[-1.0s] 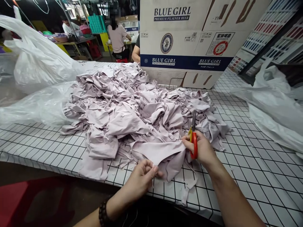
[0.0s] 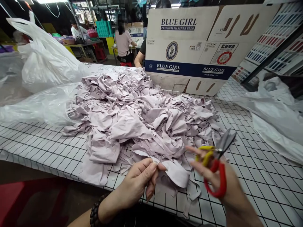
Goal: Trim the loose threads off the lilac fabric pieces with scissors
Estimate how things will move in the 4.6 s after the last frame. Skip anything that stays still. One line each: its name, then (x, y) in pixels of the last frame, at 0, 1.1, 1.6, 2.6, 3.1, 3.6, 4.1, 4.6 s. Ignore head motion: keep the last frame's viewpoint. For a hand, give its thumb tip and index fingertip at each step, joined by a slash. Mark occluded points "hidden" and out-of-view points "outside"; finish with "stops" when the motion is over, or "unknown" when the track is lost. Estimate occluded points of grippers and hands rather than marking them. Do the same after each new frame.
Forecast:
red and yellow handled scissors: (215, 159) (184, 171) (178, 173) (177, 177) (187, 176) (215, 182) (240, 186) (240, 186)
lilac fabric piece: (169, 170) (166, 169) (163, 175) (160, 179) (163, 178) (154, 178) (146, 174) (158, 173)
left hand: (158, 163)/(165, 170) (157, 157)/(164, 164) (157, 163)/(160, 172) (156, 166)/(164, 174) (156, 165)/(161, 176) (132, 181)/(126, 200) (140, 160)/(136, 157) (139, 169)/(135, 153)
right hand: (188, 161)/(190, 150) (173, 173)/(186, 171) (173, 175)/(182, 171) (172, 178)/(188, 182) (185, 174)/(203, 183) unknown

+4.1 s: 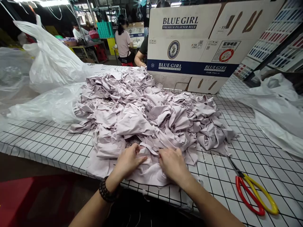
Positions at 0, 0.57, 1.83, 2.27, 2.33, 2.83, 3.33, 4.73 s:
lilac fabric piece: (151, 168) (162, 167) (130, 99) (102, 49) hidden hidden hidden hidden
lilac fabric piece: (134, 124) (134, 124) (134, 124) (134, 124) (131, 126) (160, 158) (146, 158) (146, 155)
left hand: (145, 155)/(141, 152) (144, 163)/(140, 148) (106, 159)/(106, 168) unknown
right hand: (162, 155)/(160, 158) (183, 172)/(188, 170) (127, 91)/(128, 101) (117, 105)/(119, 101) (126, 120)/(125, 117) (178, 188)/(172, 194) (169, 159)/(165, 159) (175, 171)/(167, 165)

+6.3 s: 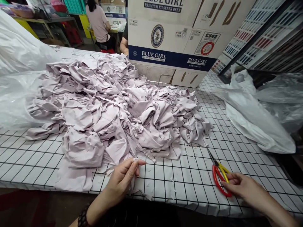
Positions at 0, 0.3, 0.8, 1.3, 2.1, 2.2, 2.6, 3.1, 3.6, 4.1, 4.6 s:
red and yellow handled scissors: (231, 177) (239, 183) (160, 173) (158, 175) (157, 174) (157, 174) (156, 173) (158, 177) (158, 178) (175, 176) (212, 168)
left hand: (136, 164)/(144, 164) (140, 165)/(148, 166) (138, 167)/(138, 180) (138, 169)/(137, 183) (137, 170)/(144, 179) (137, 170)/(144, 178) (137, 170)/(143, 179) (137, 172)/(143, 182) (137, 172)/(143, 181) (136, 171)/(142, 182) (131, 186)/(135, 202)

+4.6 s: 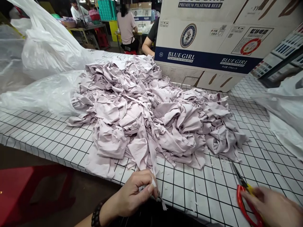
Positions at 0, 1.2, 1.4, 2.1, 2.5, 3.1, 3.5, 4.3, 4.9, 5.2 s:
red and yellow handled scissors: (245, 189) (259, 197) (259, 197) (259, 197) (259, 197) (248, 194) (233, 191) (190, 181) stops
lilac fabric piece: (143, 151) (151, 155) (151, 156) (149, 155) (148, 152) (151, 152) (151, 153) (149, 152) stops
left hand: (156, 185)/(157, 202) (164, 169)/(172, 186) (176, 171)/(180, 181) (163, 171)/(168, 186) (161, 166)/(165, 179) (168, 166)/(176, 171) (173, 168)/(179, 175) (169, 172)/(172, 184) (169, 172)/(176, 183) (168, 173)/(175, 184)
right hand: (236, 180)/(249, 195) (175, 159)/(170, 155) (176, 174)/(170, 165) (161, 163)/(152, 158) (165, 168)/(156, 166) (248, 205)/(258, 209) unknown

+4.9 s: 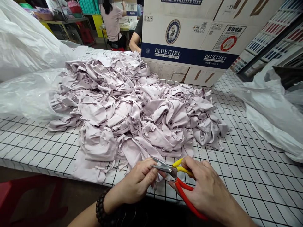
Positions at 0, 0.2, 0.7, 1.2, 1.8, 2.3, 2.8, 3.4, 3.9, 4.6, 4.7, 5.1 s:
red and yellow handled scissors: (178, 175) (178, 177) (178, 181) (231, 180) (236, 181) stops
lilac fabric piece: (138, 151) (138, 152) (139, 153) (148, 161) (147, 162) (102, 29) hidden hidden hidden hidden hidden hidden
lilac fabric piece: hidden hidden hidden hidden hidden (104, 113) (108, 117) (148, 144) (146, 167) (161, 176) (166, 175) (181, 160)
left hand: (159, 169)/(166, 179) (158, 170)/(165, 179) (159, 171)/(164, 182) (147, 164)/(146, 164) (138, 167)/(136, 155) unknown
right hand: (172, 180)/(183, 177) (172, 180)/(185, 179) (171, 180)/(189, 183) (231, 178)/(241, 191) (142, 169)/(140, 167) outside/(96, 13) (117, 117)/(120, 114) (174, 148)/(182, 156) (145, 151)/(146, 148) (166, 158)/(165, 163) (170, 161)/(169, 165) (179, 151)/(178, 144)

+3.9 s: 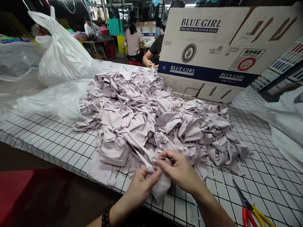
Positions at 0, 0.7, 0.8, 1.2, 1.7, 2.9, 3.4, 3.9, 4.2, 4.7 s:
red and yellow handled scissors: (249, 209) (249, 209) (249, 209) (249, 209) hidden (249, 211) (253, 219) (204, 197) (197, 194) (197, 194)
lilac fabric piece: (159, 177) (176, 187) (182, 187) (198, 175) (197, 162) (181, 152) (178, 155) (175, 155) stops
left hand: (161, 170)/(163, 172) (187, 172)/(177, 187) (195, 184)/(180, 199) (231, 201)/outside (143, 197)/(154, 215) (183, 172)/(182, 184) (183, 176)/(188, 182) (179, 177)/(182, 191) (178, 180)/(176, 196) (179, 181)/(179, 196)
right hand: (158, 161)/(158, 159) (180, 171)/(178, 176) (184, 175)/(182, 179) (193, 167)/(192, 160) (191, 140)/(182, 128) (241, 202)/(238, 201) outside (194, 205)/(205, 195) (189, 205)/(199, 195) (189, 207)/(198, 195)

